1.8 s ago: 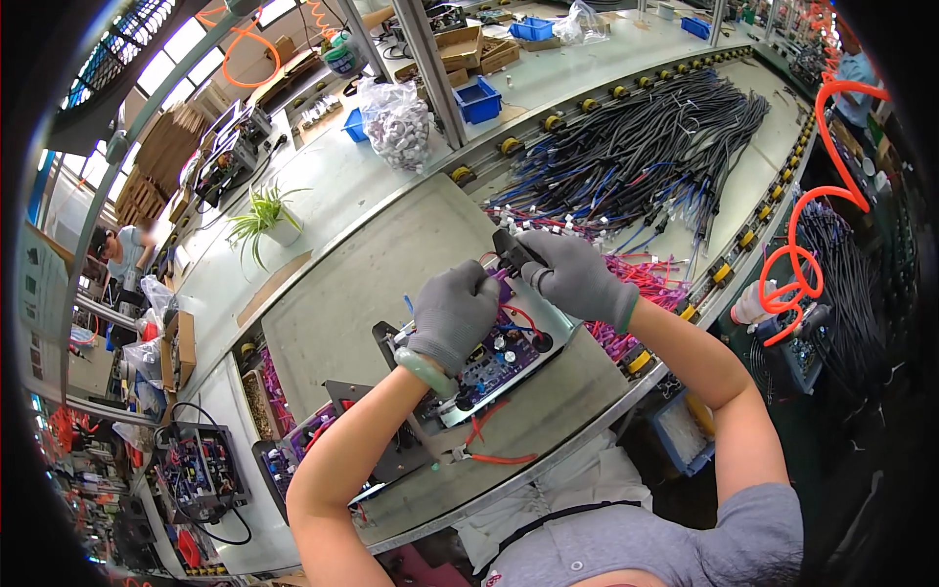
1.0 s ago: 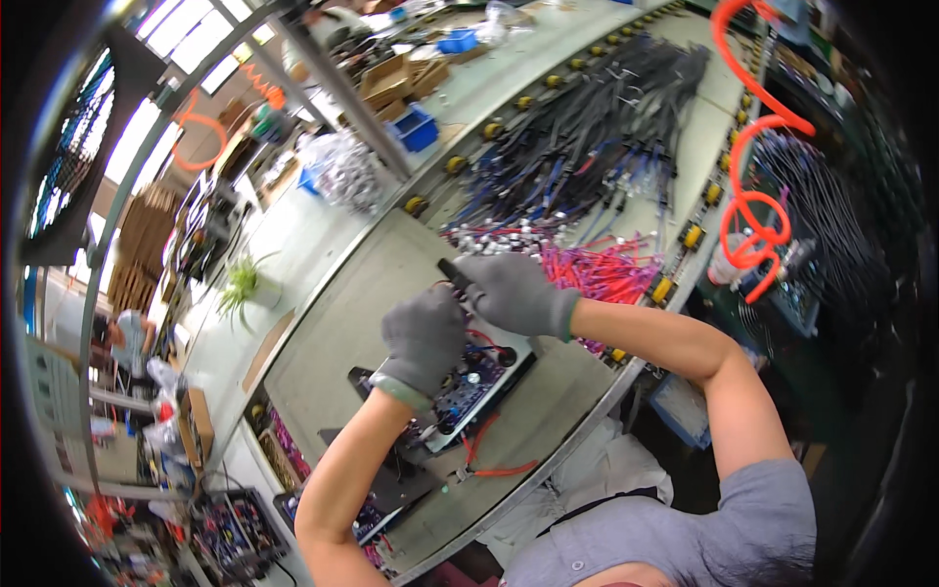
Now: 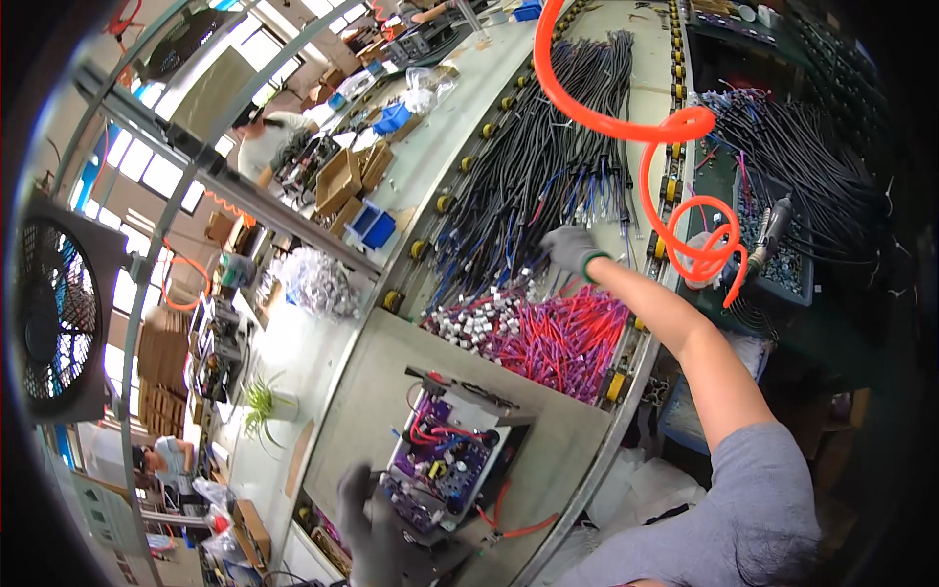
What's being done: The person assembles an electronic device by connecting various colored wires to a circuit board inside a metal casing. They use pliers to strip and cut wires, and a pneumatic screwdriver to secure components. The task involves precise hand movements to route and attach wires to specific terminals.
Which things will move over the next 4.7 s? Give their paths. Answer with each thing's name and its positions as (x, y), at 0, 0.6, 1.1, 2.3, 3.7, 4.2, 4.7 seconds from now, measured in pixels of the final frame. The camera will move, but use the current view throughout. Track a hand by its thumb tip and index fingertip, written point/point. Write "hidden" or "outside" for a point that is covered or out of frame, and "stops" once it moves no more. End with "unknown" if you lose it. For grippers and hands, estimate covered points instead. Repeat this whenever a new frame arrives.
open metal device casing with purple circuit board: (402, 567) (402, 567) (402, 567) (380, 581) (369, 585) outside outside
black power cable: hidden (586, 225) (544, 481) (478, 460) (507, 465) (499, 465) (467, 500)
left hand: (382, 490)/(366, 467) outside (489, 551)/(495, 538) (417, 565)/(411, 556) (426, 563)/(420, 559) outside outside
right hand: (553, 259)/(543, 253) (576, 236)/(569, 226) (526, 546)/(506, 535) (438, 546)/(428, 538) (440, 544)/(431, 537) (514, 469)/(504, 462) (470, 569)/(460, 565)

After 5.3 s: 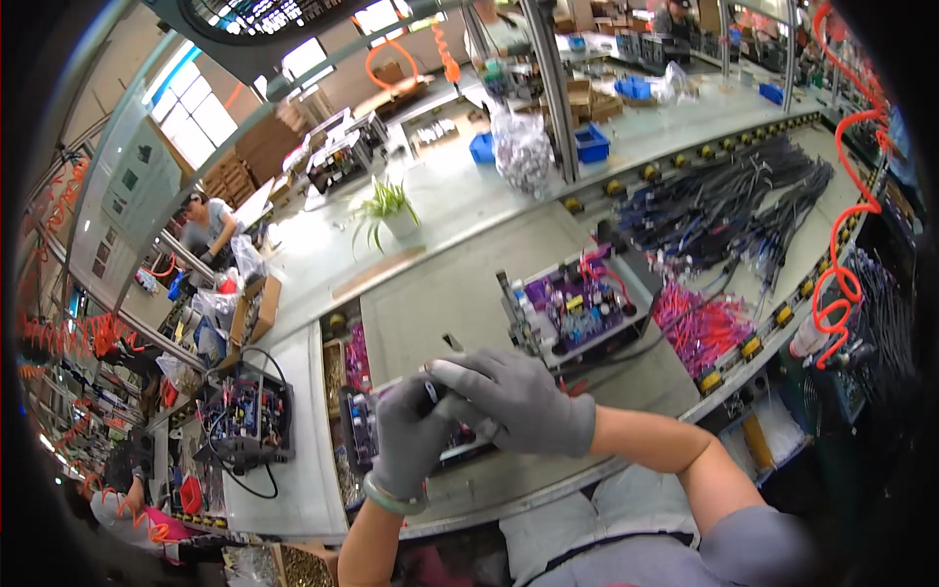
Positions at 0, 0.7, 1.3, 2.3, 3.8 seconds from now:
left hand: (455, 390)/(451, 382) (439, 387)/(436, 382) (448, 383)/(434, 385) (456, 378)/(451, 378) (439, 386)/(431, 390)
right hand: (458, 403)/(437, 361) (464, 380)/(461, 372) (454, 384)/(460, 333) (470, 380)/(471, 340) (466, 384)/(466, 339)

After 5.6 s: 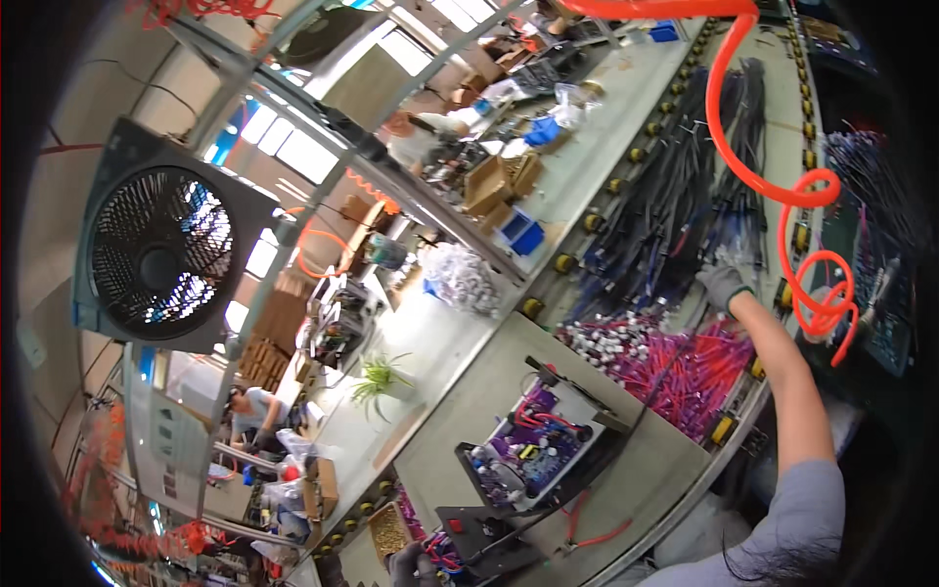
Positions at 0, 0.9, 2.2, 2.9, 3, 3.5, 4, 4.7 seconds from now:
black power cable: (707, 293) (707, 317) (716, 284) (703, 312) (694, 306) (702, 310) (702, 304) (704, 314)
left hand: (422, 556)/(419, 544) (576, 418)/(568, 386) (584, 405)/(584, 393) (525, 440)/(523, 433) (521, 420)/(520, 418) (544, 367)/(547, 363) (555, 386)/(549, 388) (557, 396)/(549, 395)
right hand: (707, 287)/(699, 275) (586, 417)/(562, 392) (608, 382)/(608, 370) (606, 375)/(577, 359) (576, 371)/(552, 352) (555, 359)/(509, 344) (566, 378)/(564, 373) (568, 369)/(568, 358)

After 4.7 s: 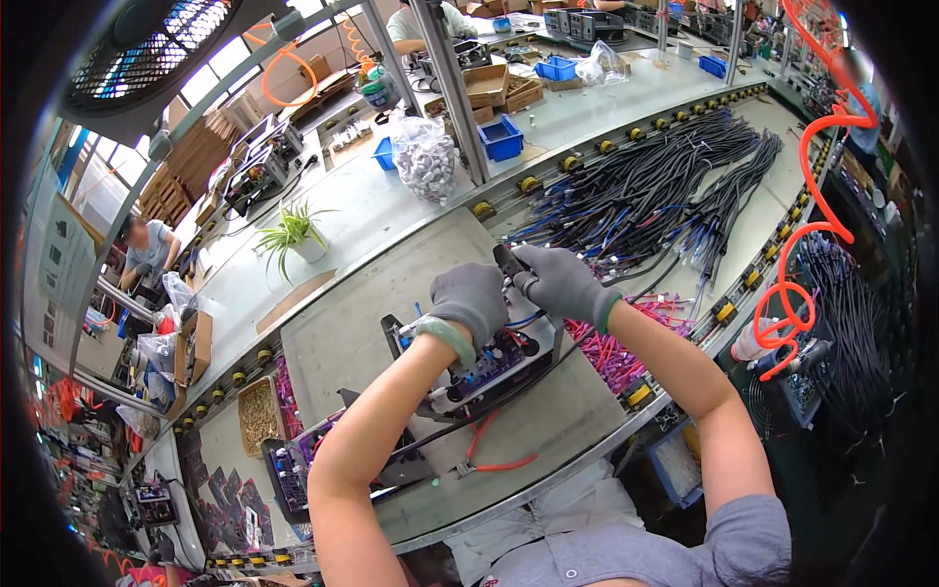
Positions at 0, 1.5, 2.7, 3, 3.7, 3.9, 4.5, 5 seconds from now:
open metal device casing with purple circuit board: (481, 352) (484, 346) (485, 347) (486, 342) (468, 342) (468, 342) (437, 287) (471, 357)
open metal device casing with purple circuit board: (340, 458) (340, 458) (340, 458) (340, 458) (350, 449) (353, 458) (321, 393) (365, 440)
left hand: (497, 300)/(485, 297) (494, 293)/(485, 294) (502, 290)/(497, 287) (494, 316)/(489, 286) (355, 485)/(321, 461) (359, 507)/(327, 479) (296, 428)/(301, 431) (351, 472)/(354, 484)
right hand: (520, 276)/(520, 266) (517, 272)/(514, 253) (522, 274)/(519, 270) (522, 273)/(519, 264) (519, 364)/(504, 348) (527, 420)/(513, 408) (424, 267)/(421, 249) (470, 303)/(471, 294)

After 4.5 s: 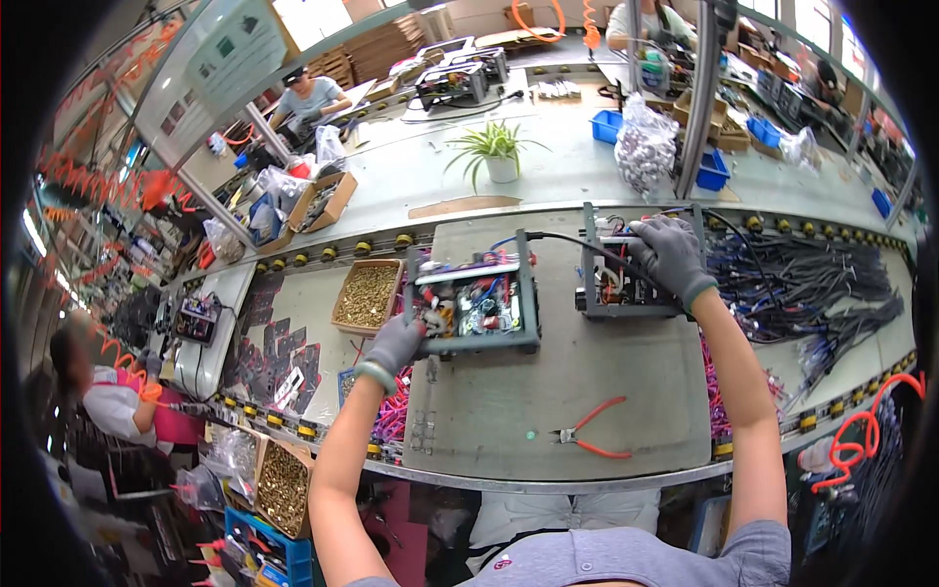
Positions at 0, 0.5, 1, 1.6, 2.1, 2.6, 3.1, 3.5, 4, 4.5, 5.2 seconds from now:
open metal device casing with purple circuit board: (640, 267) (637, 342) (666, 332) (662, 343) stops
open metal device casing with purple circuit board: (472, 301) (503, 365) stops
pneumatic screwdriver with orange coiled hose: hidden hidden hidden hidden (830, 487) (863, 478) (773, 481) (661, 412) (654, 454) (716, 451) (689, 438)
left hand: (420, 320)/(419, 325) (460, 387)/(446, 399) (327, 443)/(307, 429) (295, 470)/(284, 463) (356, 356)/(344, 348) (420, 314)/(410, 310) (303, 338)/(310, 339) (390, 414)/(401, 415) (606, 447)/(618, 449) (568, 438)/(583, 438) (547, 434)/(576, 443)
right hand: (634, 244)/(636, 228) (658, 296)/(659, 289) (748, 314)/(739, 291) (794, 421)/(816, 391) (805, 457)/(826, 443) (886, 445)/(882, 447) (848, 467)/(831, 424) (652, 407)/(659, 383) (625, 454)/(656, 424) (653, 479)/(668, 418) (650, 455)/(668, 388)

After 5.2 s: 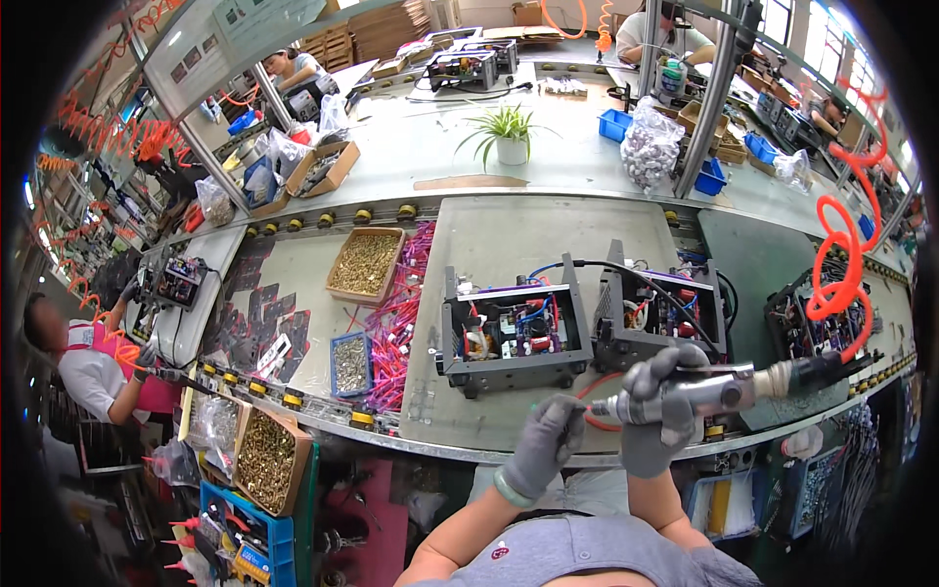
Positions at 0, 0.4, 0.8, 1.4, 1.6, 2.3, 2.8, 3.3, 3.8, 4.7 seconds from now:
pneumatic screwdriver with orange coiled hose: (704, 395) (602, 306) (592, 299) (589, 301) (591, 300) (634, 255) (577, 243) (533, 242) (505, 241) (712, 403)
small brass screw: (578, 408) (540, 404) (532, 404) (533, 406) (531, 403) hidden hidden hidden hidden hidden
left hand: (559, 399)/(585, 411) (454, 325)/(466, 333) (507, 318)/(511, 317) (482, 334)/(476, 317) (475, 337)/(467, 323) (482, 332)/(470, 330) (484, 332)/(476, 328) (485, 330)/(481, 325) (389, 348)/(400, 349) (563, 383)/(585, 395)
right hand: (678, 404)/(686, 346) (604, 290)/(581, 276) (591, 290)/(567, 277) (590, 291)/(563, 280) (591, 291)/(568, 278) (579, 275)/(577, 235) (521, 265)/(531, 231) (488, 277)/(494, 248) (468, 279)/(471, 249) (668, 417)/(684, 361)

